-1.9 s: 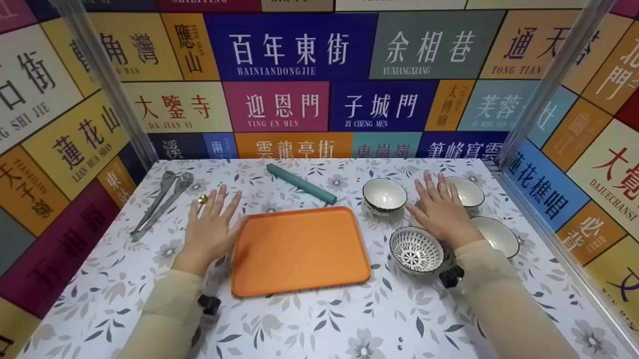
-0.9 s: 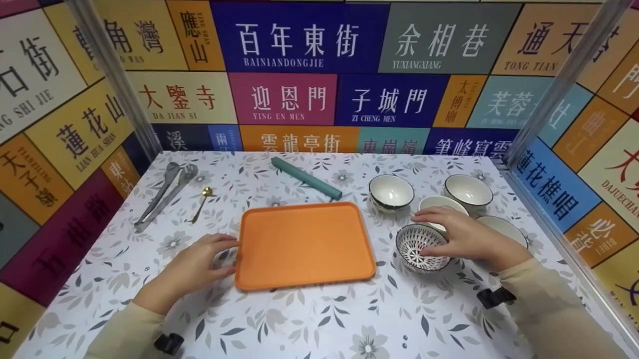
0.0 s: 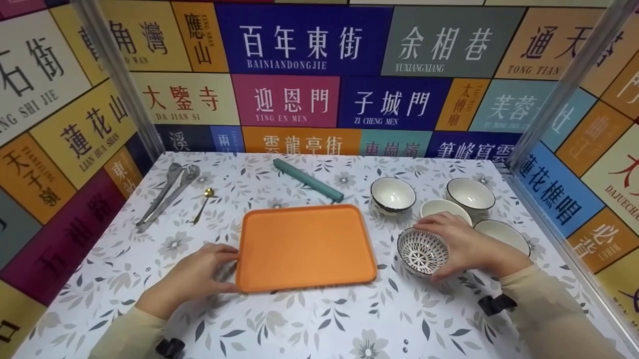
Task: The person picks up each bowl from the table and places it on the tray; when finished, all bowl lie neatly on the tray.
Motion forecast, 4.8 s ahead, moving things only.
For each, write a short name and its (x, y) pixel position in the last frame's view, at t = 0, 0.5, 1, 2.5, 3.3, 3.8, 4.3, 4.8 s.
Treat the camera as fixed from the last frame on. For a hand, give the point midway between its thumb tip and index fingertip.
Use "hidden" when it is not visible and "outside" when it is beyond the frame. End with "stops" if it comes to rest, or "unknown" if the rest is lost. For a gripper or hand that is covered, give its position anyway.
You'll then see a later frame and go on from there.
black-and-white patterned bowl: (423, 252) (412, 244) (371, 238) (258, 211) stops
right hand: (427, 247) (416, 239) (375, 233) (267, 205) (263, 206) (300, 205) (335, 203) (373, 195)

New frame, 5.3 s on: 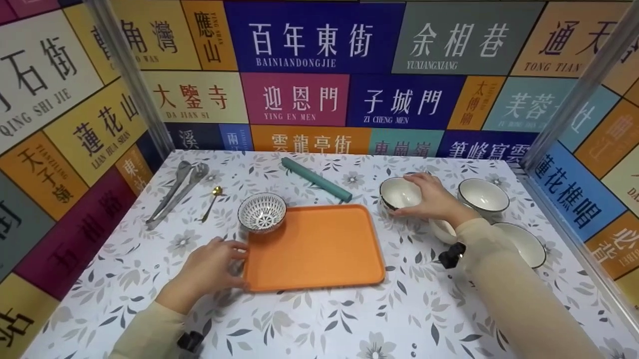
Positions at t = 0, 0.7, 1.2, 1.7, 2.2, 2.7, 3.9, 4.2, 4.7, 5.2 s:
cream bowl with dark patterned rim: (401, 195) (402, 195) (399, 196) (391, 200) (363, 217) (330, 238) (274, 260) stops
right hand: (405, 190) (412, 191) (409, 190) (399, 195) (372, 213) (339, 232) (286, 254) (286, 254) (323, 242) (374, 228)

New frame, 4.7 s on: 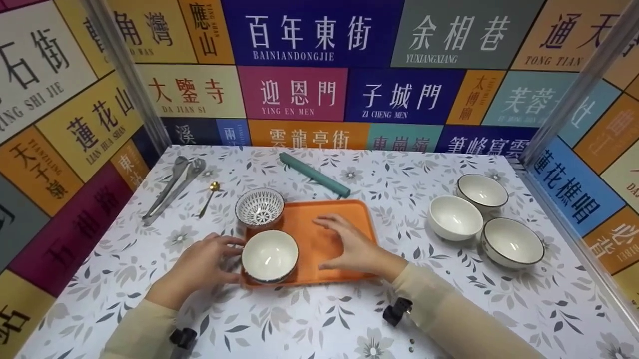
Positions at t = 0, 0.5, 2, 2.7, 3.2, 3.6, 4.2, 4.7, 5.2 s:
plain white bowl: (454, 218) (454, 218) (454, 218) (453, 219) (440, 212) (418, 213) (371, 211) (339, 215) (319, 217)
right hand: (321, 237) (373, 223) (452, 210) (457, 210) (445, 205) (422, 206) (378, 205) (345, 210) (326, 210)

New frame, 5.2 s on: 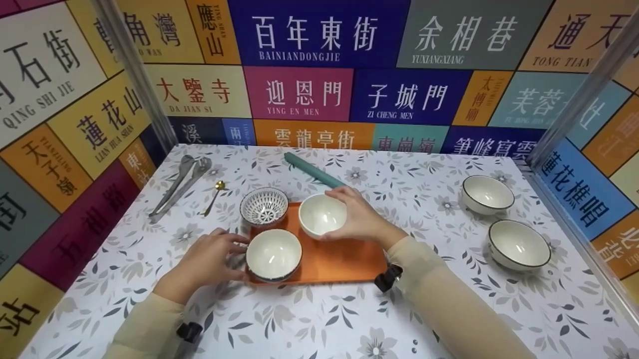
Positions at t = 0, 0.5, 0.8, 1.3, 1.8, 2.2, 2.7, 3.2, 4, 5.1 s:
right hand: (330, 210) (322, 209) (321, 211) (324, 212) (348, 213) (375, 215) (421, 214) (456, 213) (514, 231) (518, 237)

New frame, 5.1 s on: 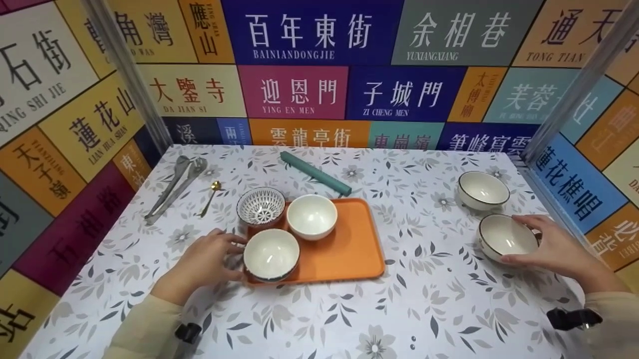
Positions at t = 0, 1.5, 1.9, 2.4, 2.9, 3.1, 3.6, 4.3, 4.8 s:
cream bowl with thin dark rim: (508, 239) (421, 239) (400, 240) (377, 247) (363, 249) stops
right hand: (513, 232) (426, 234) (405, 235) (382, 241) (368, 243) (367, 243) (372, 240) (433, 203) (471, 188)

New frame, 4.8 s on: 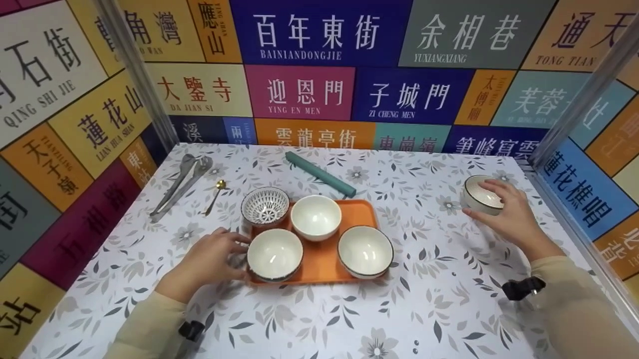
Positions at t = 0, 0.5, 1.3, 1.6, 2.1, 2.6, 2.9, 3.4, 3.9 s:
cream bowl with thin dark rim: (489, 194) (490, 194) (490, 194) (488, 196) (466, 199) (428, 200) (403, 200) (376, 200) (367, 204)
right hand: (477, 192) (497, 183) (497, 185) (496, 188) (473, 191) (435, 194) (410, 196) (385, 195) (375, 197)

